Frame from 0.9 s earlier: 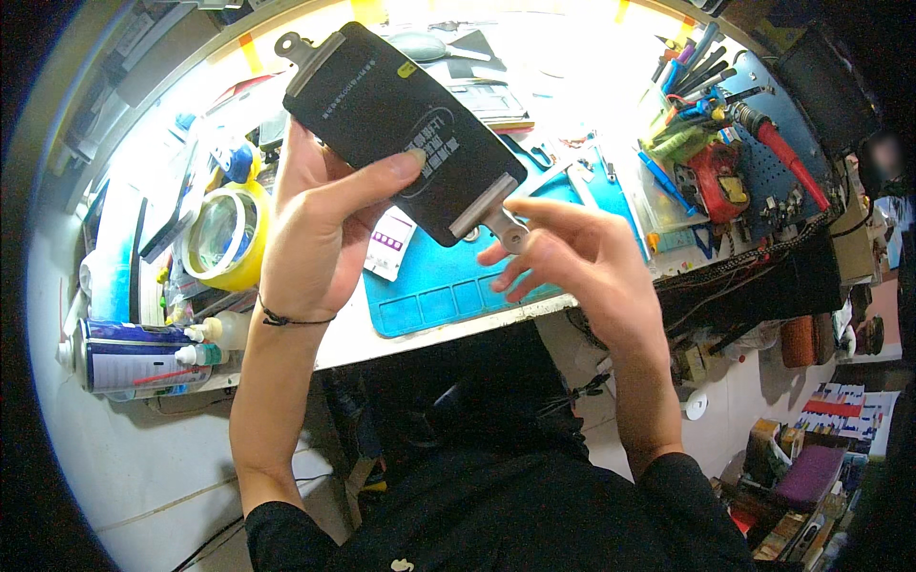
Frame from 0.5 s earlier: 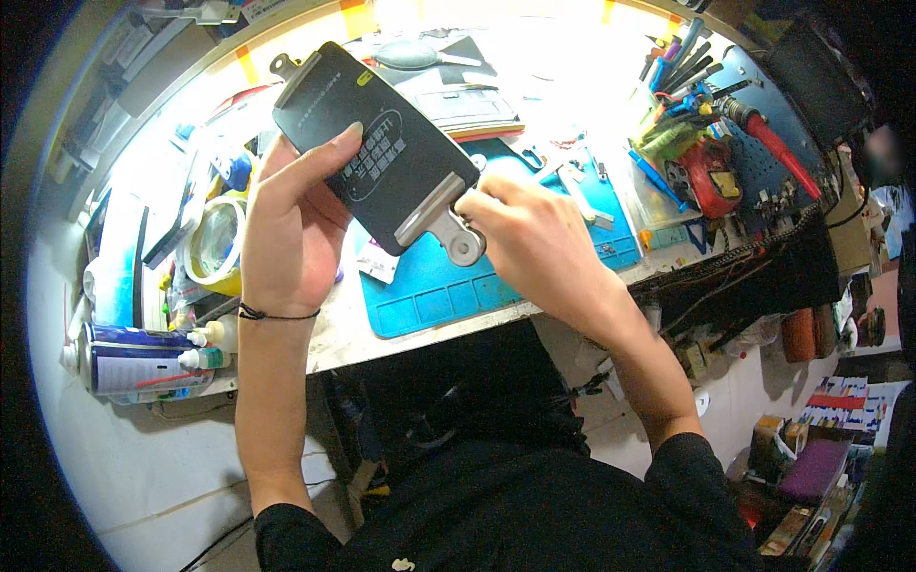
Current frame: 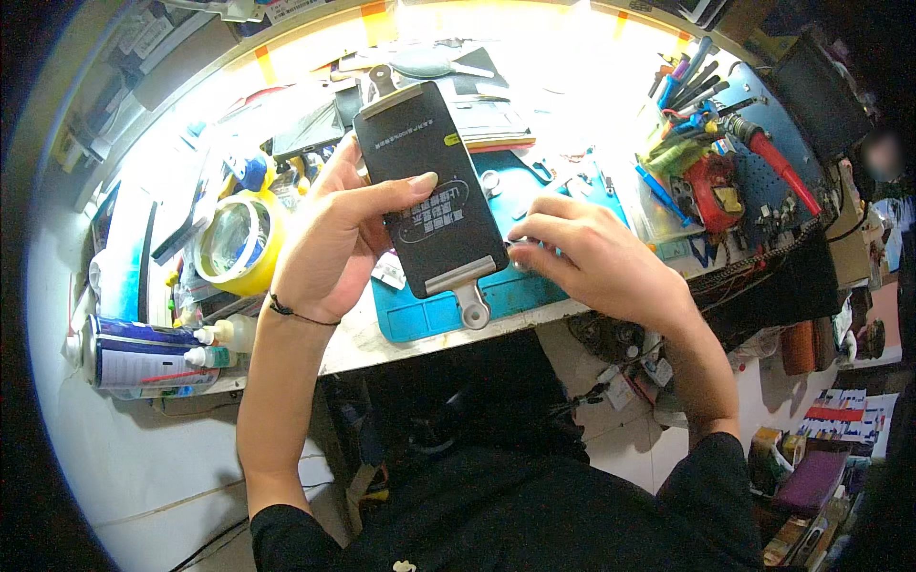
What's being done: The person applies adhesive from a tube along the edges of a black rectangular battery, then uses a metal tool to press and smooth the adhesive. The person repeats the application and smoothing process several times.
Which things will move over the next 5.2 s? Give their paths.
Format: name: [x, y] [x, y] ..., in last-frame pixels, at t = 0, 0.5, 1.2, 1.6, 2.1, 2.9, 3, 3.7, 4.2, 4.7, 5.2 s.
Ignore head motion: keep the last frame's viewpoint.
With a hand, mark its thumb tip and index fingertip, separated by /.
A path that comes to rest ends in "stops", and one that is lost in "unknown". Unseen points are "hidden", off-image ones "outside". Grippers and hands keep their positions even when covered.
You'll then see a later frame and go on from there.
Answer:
black phone with clips on its ends: [429, 189] [435, 200] [441, 187] [441, 189] [444, 187] [444, 187] [438, 183] [444, 138] [453, 132] [498, 128] [490, 169]
silver bulldog clip: hidden [523, 235] [542, 157] [503, 177] [493, 182] [494, 182] [491, 173] [465, 94] [473, 79] [496, 90] [437, 127]
silver bulldog clip: [490, 184] [490, 184] hidden hidden hidden hidden hidden [557, 186] [585, 242] [631, 155] [612, 94]
left hand: [425, 178]/[411, 130] [421, 184]/[436, 155] [441, 190]/[433, 130] [452, 193]/[431, 126] [452, 194]/[432, 125] [452, 190]/[433, 130] [443, 185]/[426, 126] [338, 116]/[401, 99] [308, 113]/[405, 94] [314, 105]/[430, 113] [441, 206]/[465, 178]
right hand: [521, 263]/[519, 240] [526, 262]/[535, 233] [580, 123]/[588, 194] [535, 153]/[533, 200] [522, 161]/[513, 197] [524, 156]/[523, 205] [540, 138]/[527, 182] [568, 176]/[568, 174] [597, 263]/[579, 227] [651, 185]/[606, 161] [659, 122]/[601, 91]

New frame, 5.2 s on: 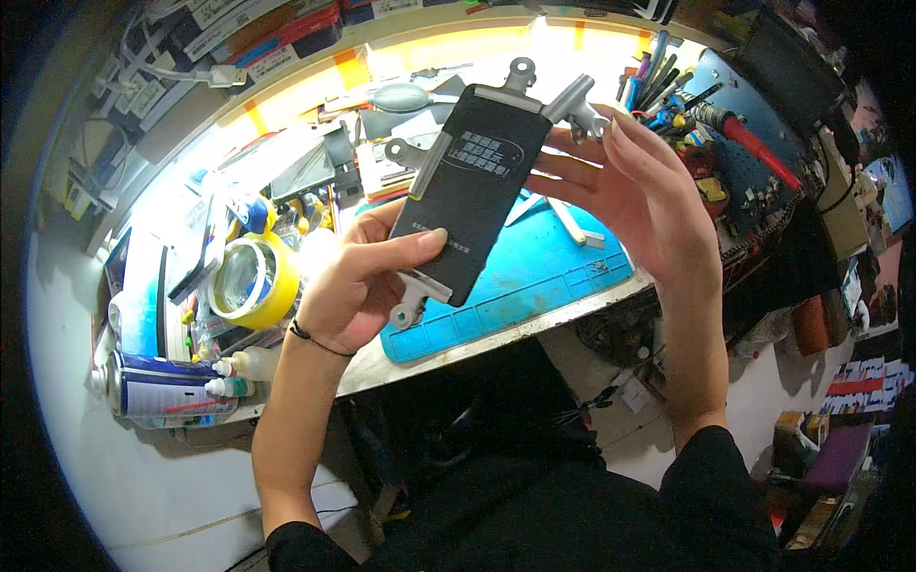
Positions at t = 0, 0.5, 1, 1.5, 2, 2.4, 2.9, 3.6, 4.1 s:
black phone with clips on its ends: [471, 193] [453, 174] [460, 173] [460, 174] [462, 175] [463, 174] [462, 174] [457, 175] [603, 208]
silver bulldog clip: [418, 160] [398, 150] [403, 151] [403, 153] [405, 152] [406, 150] [405, 151] [401, 152] [541, 195]
silver bulldog clip: [575, 106] [533, 182] [507, 187] [506, 186] [507, 185] [508, 184] [508, 185] [507, 185] [653, 243]
left hand: [428, 233]/[450, 204] [423, 225]/[432, 193] [432, 225]/[436, 195] [433, 225]/[439, 194] [434, 221]/[440, 194] [433, 220]/[440, 193] [433, 218]/[437, 191] [424, 221]/[435, 190] [592, 285]/[584, 235]
right hand: [619, 126]/[564, 105] [557, 194]/[533, 177] [532, 197]/[511, 180] [531, 195]/[509, 180] [532, 194]/[509, 180] [532, 194]/[509, 181] [534, 195]/[510, 182] [541, 184]/[517, 167] [622, 304]/[602, 270]

